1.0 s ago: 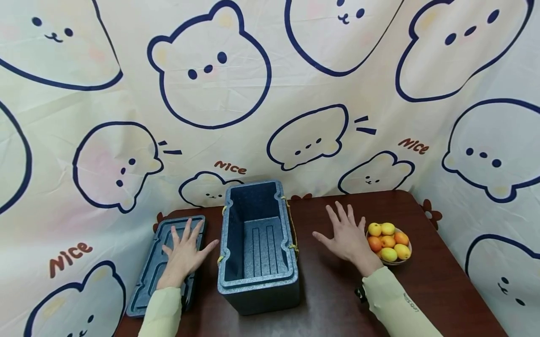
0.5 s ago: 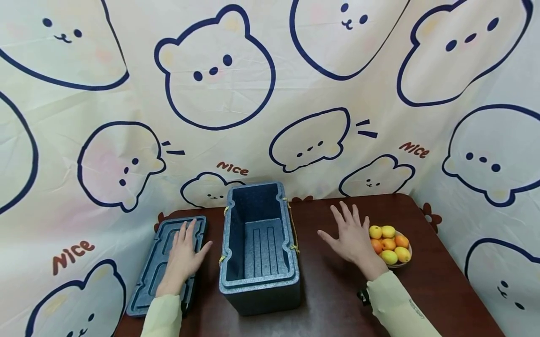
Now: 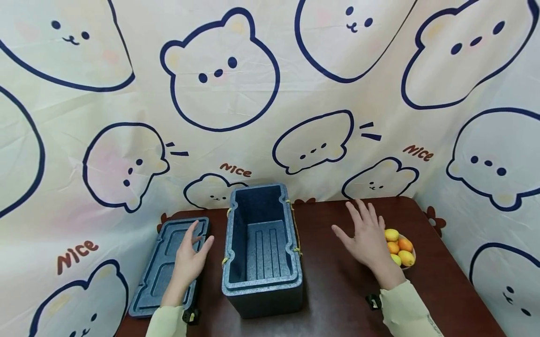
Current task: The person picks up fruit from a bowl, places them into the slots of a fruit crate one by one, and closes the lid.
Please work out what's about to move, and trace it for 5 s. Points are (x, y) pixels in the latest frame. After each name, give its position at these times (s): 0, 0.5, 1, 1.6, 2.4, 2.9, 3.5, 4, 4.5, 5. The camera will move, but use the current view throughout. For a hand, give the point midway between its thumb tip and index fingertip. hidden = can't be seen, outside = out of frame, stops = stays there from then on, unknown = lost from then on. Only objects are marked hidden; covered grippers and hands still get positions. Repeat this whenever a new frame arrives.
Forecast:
bowl of fruit: (396, 252) (396, 252) (396, 252) (396, 252) (396, 252) (391, 250) (392, 251) (383, 253) (374, 255) (368, 256)
yellow lemon: (391, 235) (391, 235) (391, 235) (391, 235) (391, 235) (391, 235) (391, 235) (382, 235) (373, 237) (365, 238)
yellow lemon: (378, 234) (378, 234) (378, 234) (378, 234) (378, 234) (378, 234) (378, 234) (369, 236) (359, 238) (353, 239)
left hand: (199, 228) (206, 224) (215, 226) (221, 226) (225, 226) unknown
right hand: (335, 214) (357, 210) (383, 214) (409, 228) (414, 239) (414, 245) (412, 247) (402, 248) (391, 249) (386, 248)

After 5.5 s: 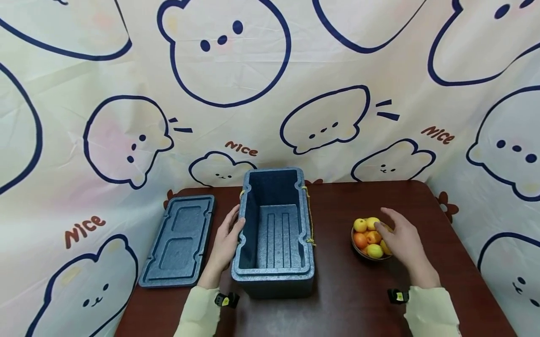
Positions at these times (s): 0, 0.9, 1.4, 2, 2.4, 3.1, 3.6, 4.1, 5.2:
yellow lemon: (373, 224) (373, 223) (372, 223) (372, 223) (374, 222) (375, 212) (363, 205) (354, 201) (328, 191)
right hand: (373, 215) (364, 222) (361, 224) (362, 222) (364, 221) (366, 211) (353, 207) (345, 202) (319, 194)

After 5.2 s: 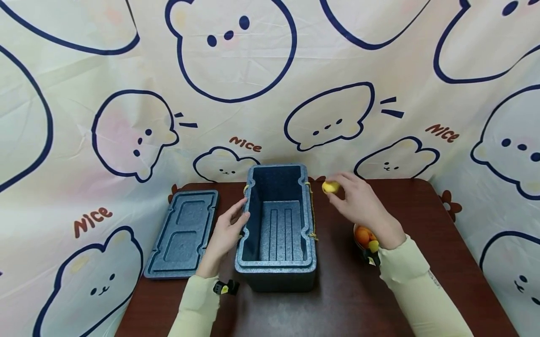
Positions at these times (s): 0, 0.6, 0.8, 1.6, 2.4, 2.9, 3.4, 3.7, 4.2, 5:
yellow lemon: (331, 187) (311, 184) (305, 183) (290, 188) (276, 193) (269, 197) (269, 203) (267, 206) (266, 207) (281, 234)
right hand: (322, 190) (302, 186) (296, 186) (280, 190) (267, 197) (260, 200) (260, 206) (258, 211) (258, 211) (261, 203)

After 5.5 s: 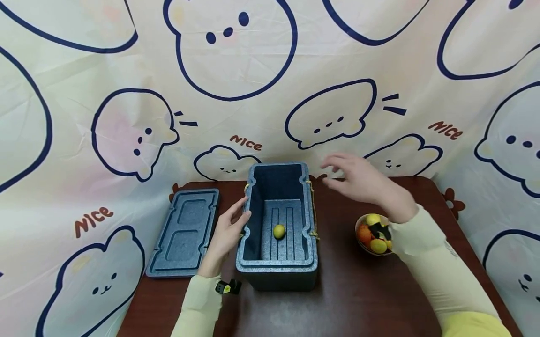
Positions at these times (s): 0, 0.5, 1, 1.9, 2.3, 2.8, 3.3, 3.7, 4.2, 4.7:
yellow lemon: (373, 220) (373, 220) (373, 220) (372, 220) (372, 219) (373, 217) (376, 214) (375, 207) (369, 200) (362, 193)
right hand: (316, 176) (374, 196) (373, 213) (361, 218) (362, 219) (363, 218) (365, 215) (365, 209) (358, 201) (351, 195)

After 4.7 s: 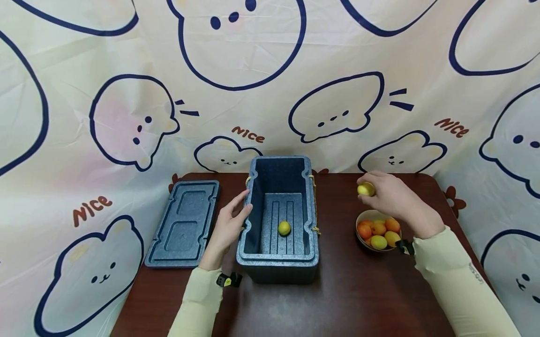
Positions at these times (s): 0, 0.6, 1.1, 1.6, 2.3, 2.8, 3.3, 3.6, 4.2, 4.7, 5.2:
yellow lemon: (366, 190) (353, 182) (339, 177) (329, 173) (317, 170) (310, 172) (303, 169) (299, 168) (290, 170) (282, 176) (276, 187)
right hand: (354, 192) (340, 184) (328, 181) (316, 176) (305, 174) (297, 175) (290, 172) (286, 171) (276, 175) (270, 183) (264, 192)

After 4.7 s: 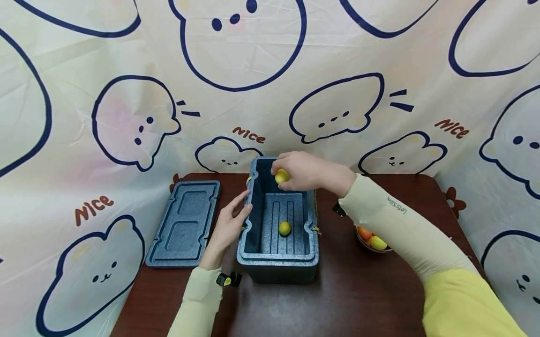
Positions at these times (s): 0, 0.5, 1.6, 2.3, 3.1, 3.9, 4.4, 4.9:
yellow lemon: (282, 176) (277, 186) (275, 208) (280, 194) stops
right hand: (270, 183) (265, 192) (263, 198) (277, 188) (353, 179) (378, 217) (379, 222) (380, 224)

